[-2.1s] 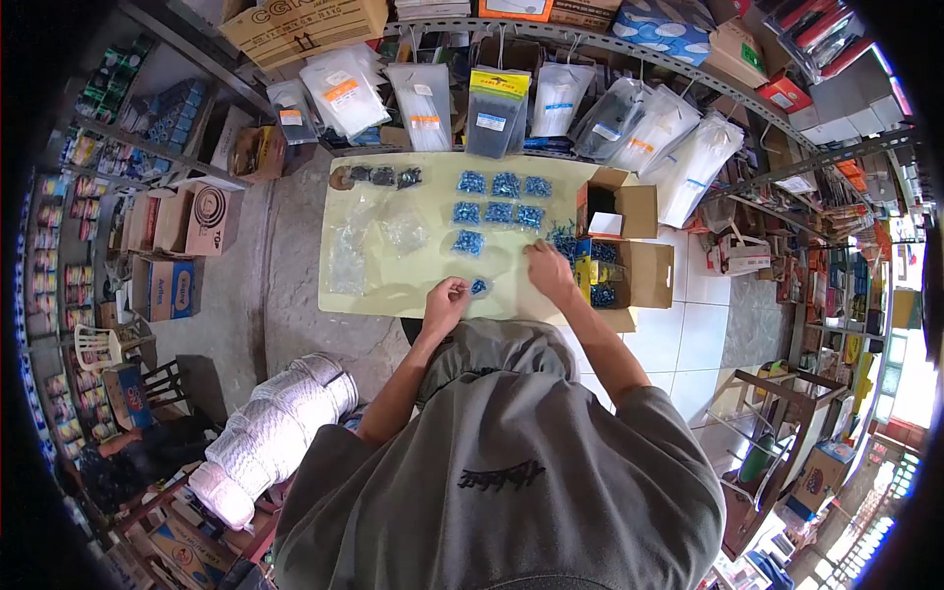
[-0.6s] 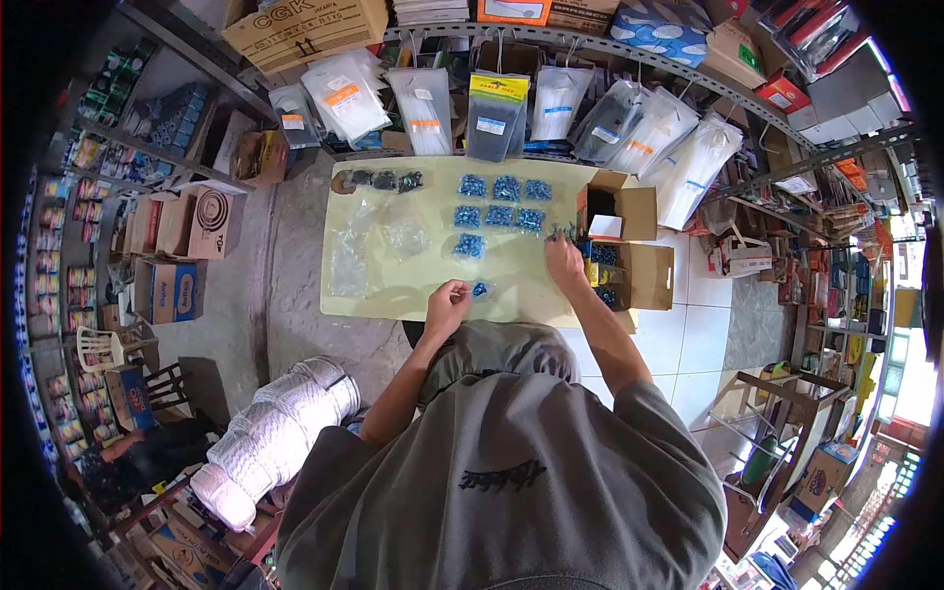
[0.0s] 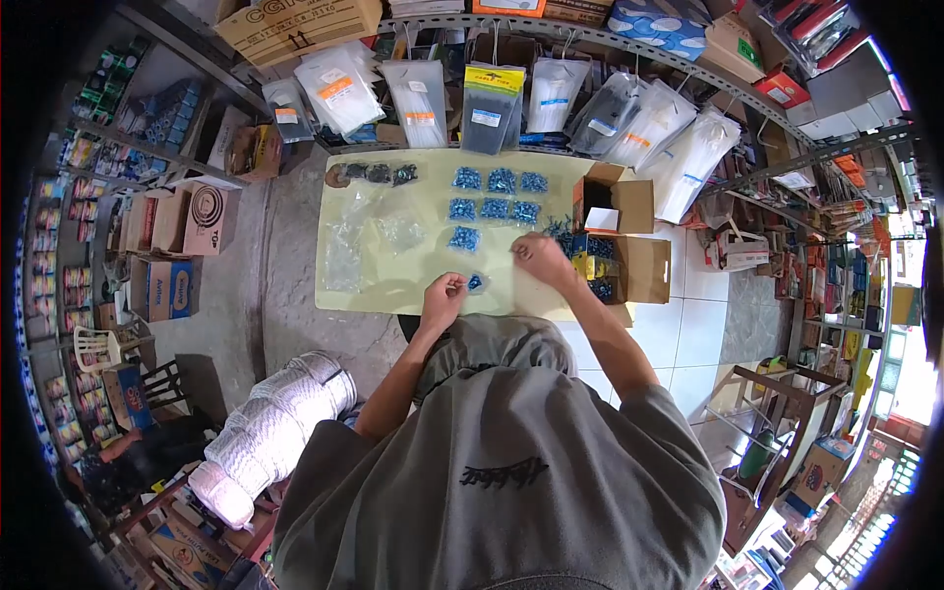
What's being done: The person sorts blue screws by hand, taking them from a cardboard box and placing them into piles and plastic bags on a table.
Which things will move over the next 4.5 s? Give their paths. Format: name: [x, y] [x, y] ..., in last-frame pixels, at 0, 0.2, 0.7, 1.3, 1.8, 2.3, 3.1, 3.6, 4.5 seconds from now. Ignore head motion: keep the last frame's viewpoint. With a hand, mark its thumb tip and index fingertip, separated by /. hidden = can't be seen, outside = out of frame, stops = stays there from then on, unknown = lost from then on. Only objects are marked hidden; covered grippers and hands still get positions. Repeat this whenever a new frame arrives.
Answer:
right hand: [521, 255]/[519, 248] [484, 285]/[482, 278] [538, 256]/[538, 251] [549, 258]/[549, 255] [551, 256]/[551, 251] [545, 258]/[546, 253] [510, 266]/[510, 260] [480, 284]/[477, 276] [544, 272]/[543, 264]

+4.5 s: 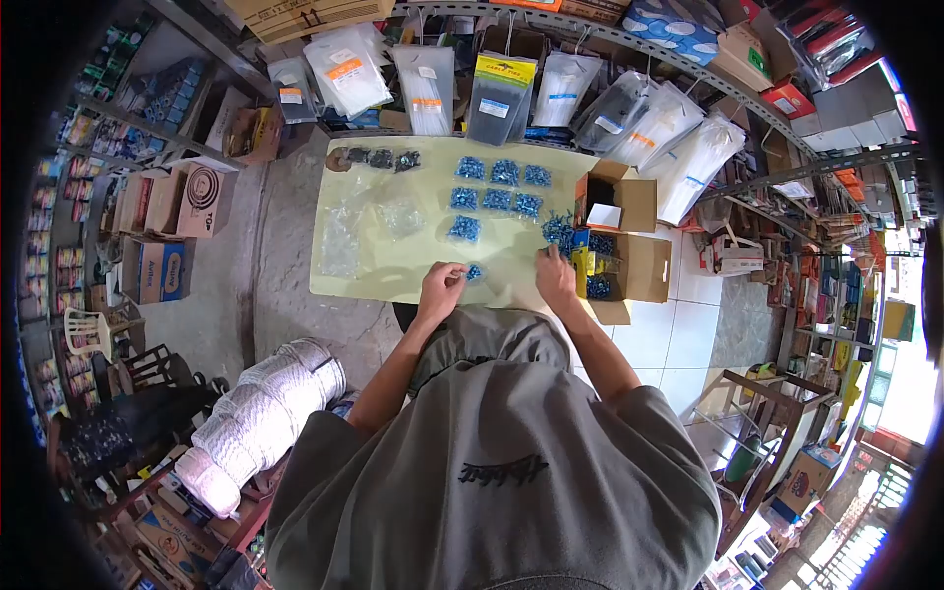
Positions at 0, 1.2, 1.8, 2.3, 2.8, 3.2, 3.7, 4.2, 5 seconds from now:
right hand: [544, 265]/[543, 257] [478, 277]/[476, 268] [533, 254]/[530, 247] [545, 251]/[544, 248] [539, 257]/[538, 251] [485, 270]/[482, 262] [482, 273]/[478, 262] [534, 247]/[533, 231] [540, 243]/[540, 232]

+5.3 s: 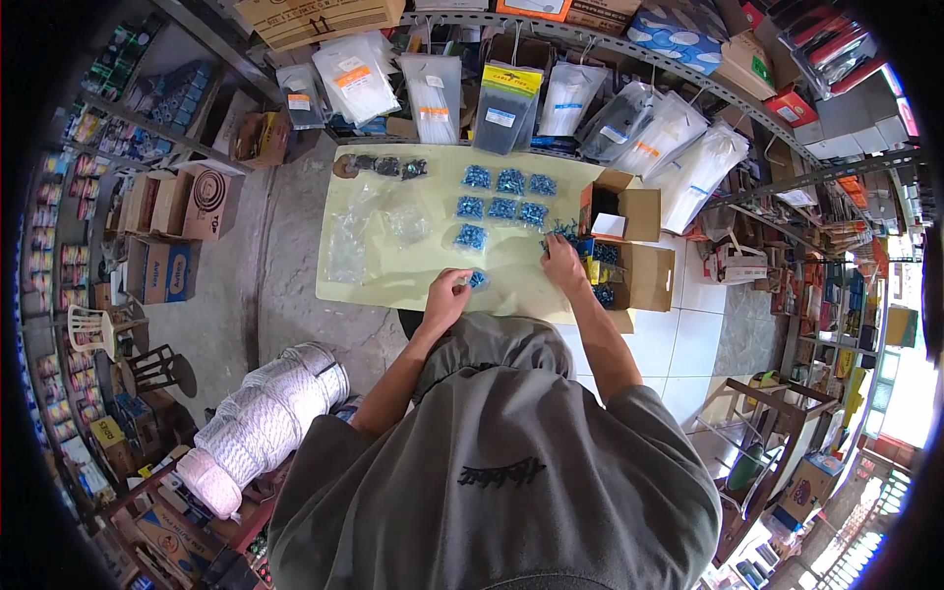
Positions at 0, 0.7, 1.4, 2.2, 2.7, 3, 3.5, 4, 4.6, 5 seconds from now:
right hand: [549, 253]/[549, 239] [490, 272]/[489, 266] [480, 278]/[475, 270] [544, 252]/[543, 242] [483, 282]/[475, 272] [482, 283]/[474, 272] [547, 269]/[546, 258] [541, 251]/[541, 241] [484, 281]/[479, 269] [480, 283]/[475, 272]

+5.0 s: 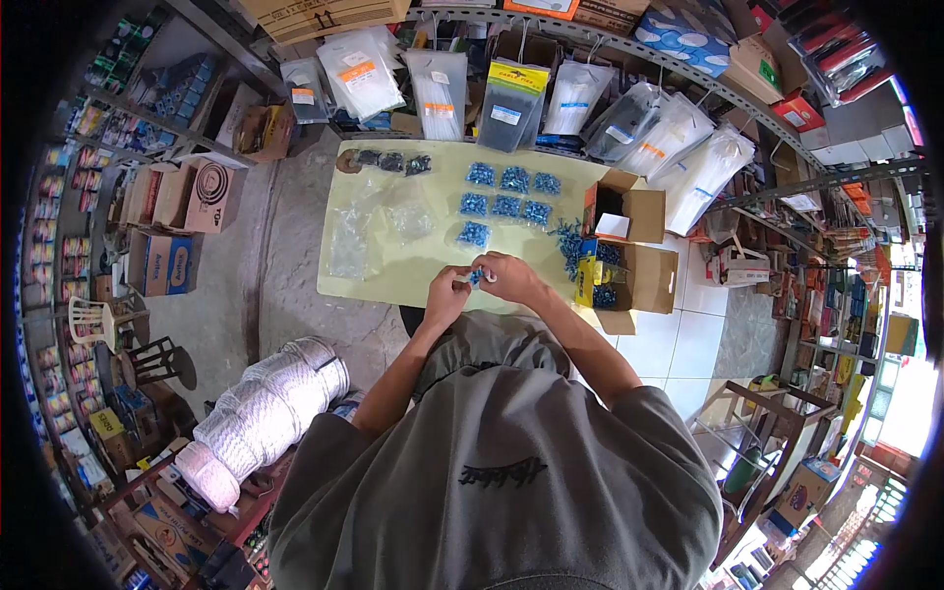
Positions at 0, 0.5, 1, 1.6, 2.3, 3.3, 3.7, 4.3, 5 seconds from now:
right hand: [482, 281]/[478, 270] [533, 250]/[534, 237] [548, 241]/[550, 233] [545, 252]/[544, 247] [484, 280]/[480, 271] [559, 225]/[560, 211] [559, 223]/[558, 221] [478, 266]/[478, 260] [528, 243]/[527, 233]

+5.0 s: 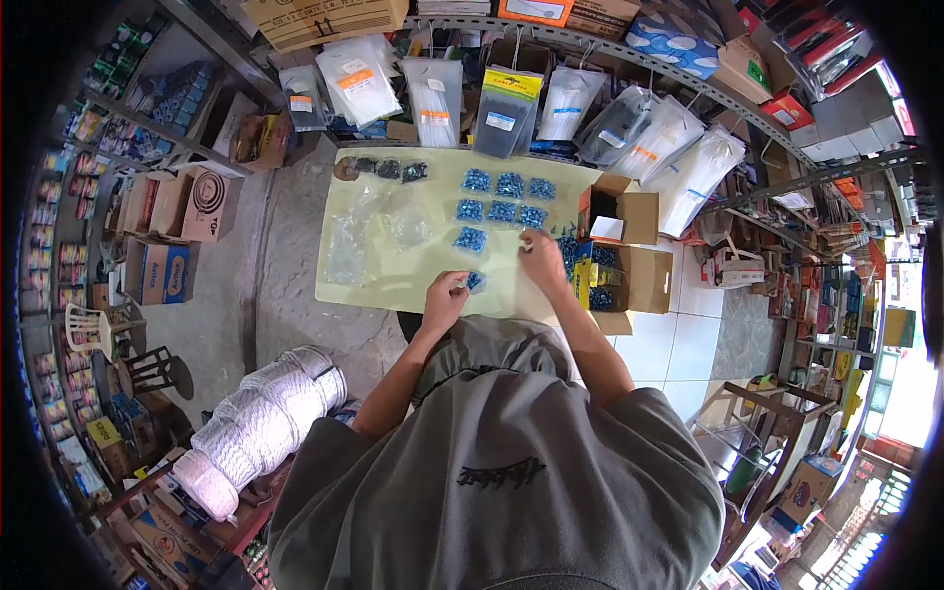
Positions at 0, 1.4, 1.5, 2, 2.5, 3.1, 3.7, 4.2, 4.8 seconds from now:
right hand: [524, 247]/[523, 237] [552, 237]/[551, 231] [535, 242]/[535, 235] [475, 281]/[474, 275] [527, 245]/[528, 233] [553, 237]/[551, 230] [504, 262]/[503, 251] [480, 282]/[473, 270] [541, 255]/[540, 242]

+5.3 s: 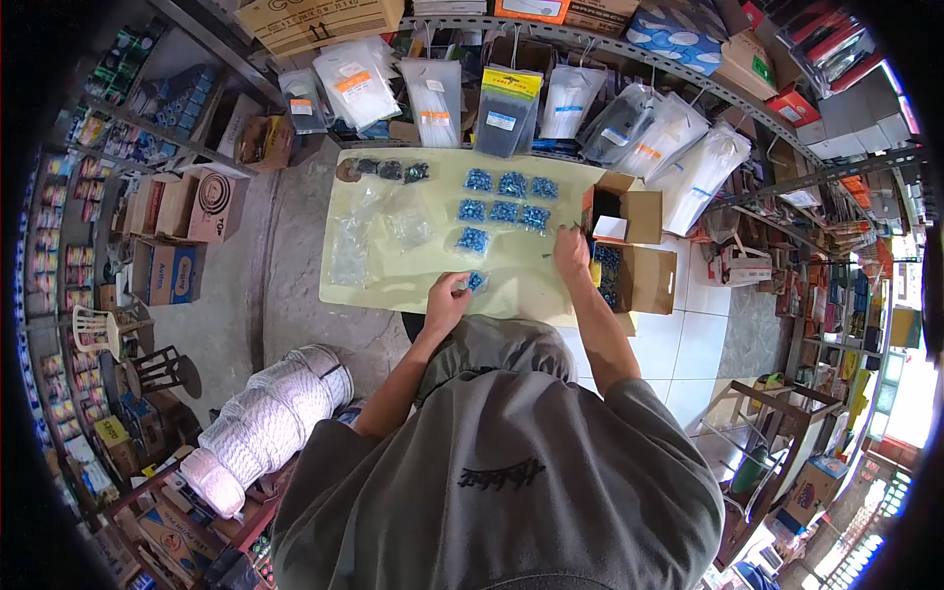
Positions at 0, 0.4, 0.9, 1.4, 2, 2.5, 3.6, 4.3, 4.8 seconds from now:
small clear plastic bag of blue screws: [475, 280] [474, 281] [473, 282] [473, 286] [475, 283] [479, 285] [496, 278] [501, 293] [503, 302]
left hand: [469, 289]/[469, 275] [468, 289]/[468, 274] [469, 290]/[468, 275] [467, 291]/[466, 275] [462, 292]/[469, 286] [472, 286]/[473, 281] [487, 280]/[486, 267] [487, 290]/[489, 276] [488, 302]/[489, 296]
right hand: [564, 238]/[562, 235] [556, 238]/[558, 232] [479, 283]/[478, 275] [473, 280]/[475, 271] [481, 274]/[477, 278] [488, 278]/[484, 283] [505, 276]/[506, 280] [518, 289]/[519, 282] [518, 298]/[520, 293]

